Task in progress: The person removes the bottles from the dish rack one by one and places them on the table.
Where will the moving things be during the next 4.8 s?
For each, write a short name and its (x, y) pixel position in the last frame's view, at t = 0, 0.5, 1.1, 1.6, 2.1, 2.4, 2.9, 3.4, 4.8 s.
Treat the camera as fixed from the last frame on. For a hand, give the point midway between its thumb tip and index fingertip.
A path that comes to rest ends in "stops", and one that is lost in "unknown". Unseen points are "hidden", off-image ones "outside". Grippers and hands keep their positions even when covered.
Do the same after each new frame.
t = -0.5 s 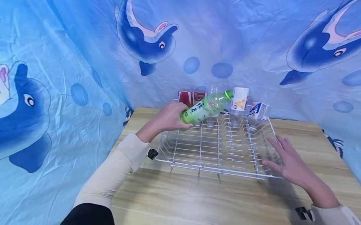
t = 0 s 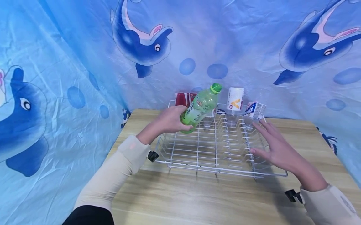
green plastic bottle: (200, 108) (200, 109) (204, 114) (209, 116) (209, 118) (212, 118) (235, 112) (255, 111) (300, 109)
left hand: (188, 122) (195, 125) (201, 132) (204, 135) (205, 136) (203, 132) (178, 134) (170, 139) (160, 148)
right hand: (249, 136) (232, 127) (208, 130) (204, 133) (203, 134) (206, 133) (227, 129) (246, 127) (285, 122)

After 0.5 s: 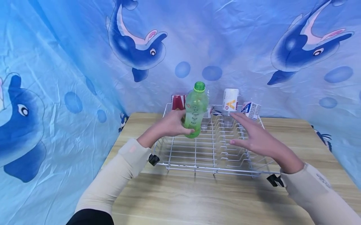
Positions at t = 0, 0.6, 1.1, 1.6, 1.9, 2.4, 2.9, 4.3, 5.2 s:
green plastic bottle: (196, 111) (199, 116) (204, 117) (204, 119) (208, 119) (230, 113) (249, 111) (292, 108) (290, 115)
left hand: (191, 126) (198, 133) (200, 136) (201, 136) (199, 133) (175, 136) (167, 141) (158, 150) (159, 149)
right hand: (227, 127) (204, 131) (200, 134) (199, 135) (202, 134) (223, 129) (241, 127) (279, 121) (280, 126)

